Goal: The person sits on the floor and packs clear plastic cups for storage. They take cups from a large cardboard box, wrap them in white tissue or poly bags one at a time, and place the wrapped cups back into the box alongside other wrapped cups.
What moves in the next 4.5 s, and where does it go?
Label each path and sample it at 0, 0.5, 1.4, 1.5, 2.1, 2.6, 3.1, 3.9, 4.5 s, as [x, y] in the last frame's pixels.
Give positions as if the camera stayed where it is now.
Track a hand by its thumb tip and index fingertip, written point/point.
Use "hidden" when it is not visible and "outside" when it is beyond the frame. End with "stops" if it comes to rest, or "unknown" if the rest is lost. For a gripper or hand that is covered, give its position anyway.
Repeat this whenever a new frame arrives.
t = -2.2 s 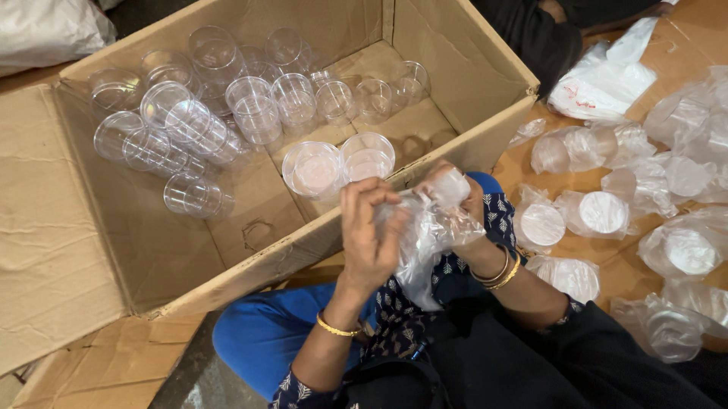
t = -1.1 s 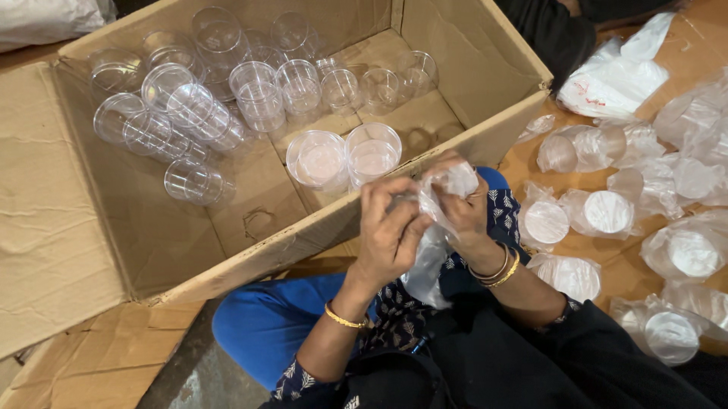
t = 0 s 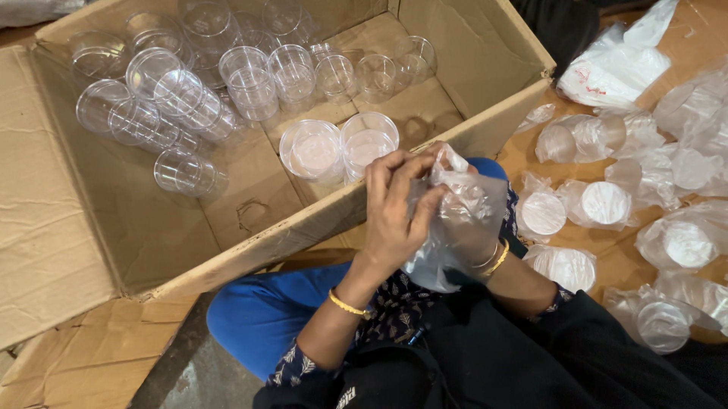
bunch of thin poly bags: [455, 170] [456, 164] [502, 139] [500, 130] [502, 156] [489, 215] [640, 163] [482, 200] [449, 198]
large clear plastic cup: [312, 150] [312, 150] [312, 150] [312, 150] [365, 121] [441, 263] [565, 123] hidden hidden
small clear plastic cup: hidden hidden hidden hidden [284, 112] [284, 112] [284, 112] [320, 99] [385, 134]
clear poly bag: [455, 227] [442, 226] [409, 174] [410, 176] [420, 202] [452, 250] [580, 128] hidden hidden
left hand: [438, 195]/[420, 167] [430, 207]/[430, 196] [350, 165]/[342, 168] [349, 167]/[342, 172] [337, 133]/[334, 129] [442, 266]/[463, 231] [299, 135]/[285, 117] [324, 144]/[315, 102] [394, 173]/[394, 141]
right hand: [435, 187]/[434, 157] [451, 140]/[432, 156] [408, 116]/[409, 112] [402, 122]/[402, 117] [411, 112]/[410, 117] [453, 181]/[446, 175] [626, 129]/[643, 120] [480, 168]/[489, 158] [451, 157]/[458, 157]

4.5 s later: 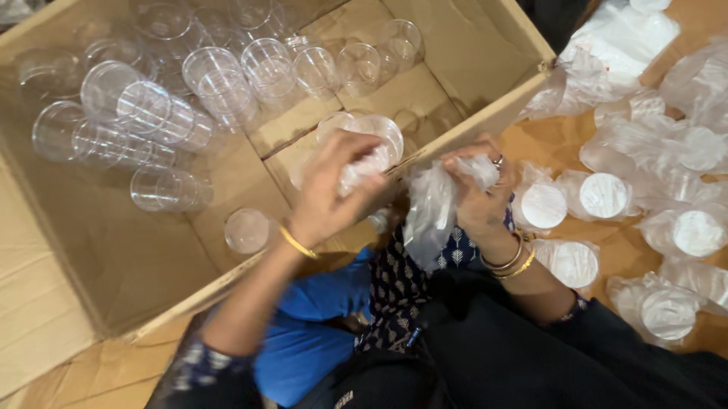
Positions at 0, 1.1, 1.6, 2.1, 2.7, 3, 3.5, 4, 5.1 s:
bunch of thin poly bags: [444, 204] [436, 229] [485, 237] [504, 113] [515, 112] [504, 212] [624, 169] [540, 203] [460, 207]
large clear plastic cup: [375, 141] [375, 141] [375, 141] [377, 141] [369, 123] [414, 253] hidden hidden hidden
small clear plastic cup: [364, 168] [365, 155] [365, 155] [368, 142] [371, 129] [416, 253] hidden hidden hidden
clear poly bag: hidden [424, 259] [409, 255] [391, 145] [398, 146] [421, 219] [577, 121] hidden hidden
left hand: [382, 185]/[380, 151] [421, 239]/[422, 234] [332, 215]/[332, 199] [344, 137]/[338, 137] [340, 122]/[334, 122] [376, 171]/[404, 161] [322, 119]/[319, 110] [338, 156]/[359, 116] [429, 201]/[416, 149]
right hand: [444, 160]/[450, 161] [448, 170]/[435, 184] [459, 197]/[483, 195] [416, 108]/[418, 103] [417, 94]/[408, 99] [424, 112]/[423, 121] [637, 129]/[634, 130] [556, 179]/[575, 151] [462, 178]/[463, 162]

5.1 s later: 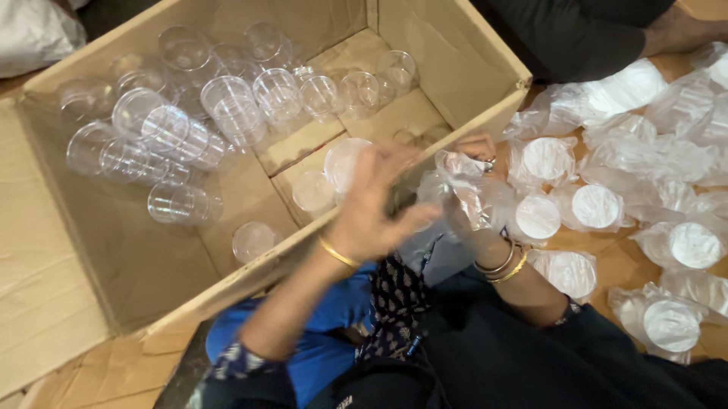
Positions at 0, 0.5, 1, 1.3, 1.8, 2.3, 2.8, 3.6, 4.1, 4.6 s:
bunch of thin poly bags: [449, 210] [435, 227] [422, 247] [446, 273] [451, 191] [469, 136] [466, 201] [479, 210] [621, 171] [551, 199]
large clear plastic cup: [350, 165] [350, 165] [350, 165] [350, 165] [350, 165] [359, 172] [420, 242] [416, 286] hidden hidden
small clear plastic cup: [313, 191] [313, 191] [313, 191] [313, 191] [313, 191] [313, 191] [313, 191] [313, 191] [313, 191] [331, 197]
clear poly bag: hidden [429, 255] [403, 252] [388, 269] [369, 179] [380, 172] [417, 214] [420, 261] [587, 149] hidden
left hand: [421, 206]/[408, 158] [418, 231]/[404, 210] [357, 217]/[363, 222] [311, 213]/[312, 207] [312, 152]/[301, 146] [344, 164]/[331, 166] [360, 191]/[339, 149] [400, 238]/[420, 220] [299, 139]/[299, 132] [323, 224]/[338, 173]
right hand: [449, 183]/[451, 169] [423, 169]/[416, 167] [408, 172]/[400, 182] [413, 204]/[436, 211] [394, 121]/[410, 130] [374, 144]/[368, 150] [409, 133]/[402, 129] [436, 176]/[430, 186] [618, 142]/[626, 145] [574, 179]/[597, 141]

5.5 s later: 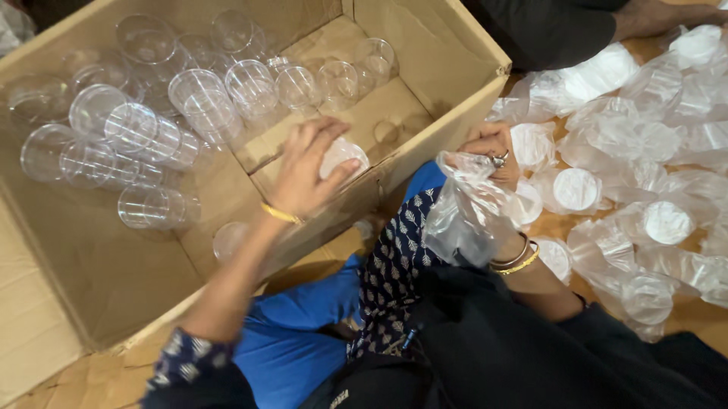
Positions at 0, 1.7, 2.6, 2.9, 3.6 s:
bunch of thin poly bags: [466, 210] [428, 246] [455, 116] [467, 120] [527, 299]
large clear plastic cup: [342, 166] [342, 166] [342, 166] [339, 167] [436, 317]
clear poly bag: hidden [386, 248] [351, 154] [355, 164] [439, 278]
left hand: [362, 172]/[351, 128] [305, 208]/[319, 201] [301, 148]/[307, 152] [308, 163]/[318, 162] [358, 208]/[369, 201]
right hand: [441, 159]/[455, 153] [405, 162]/[412, 187] [356, 127]/[360, 125] [361, 155]/[369, 149] [428, 169]/[424, 186]

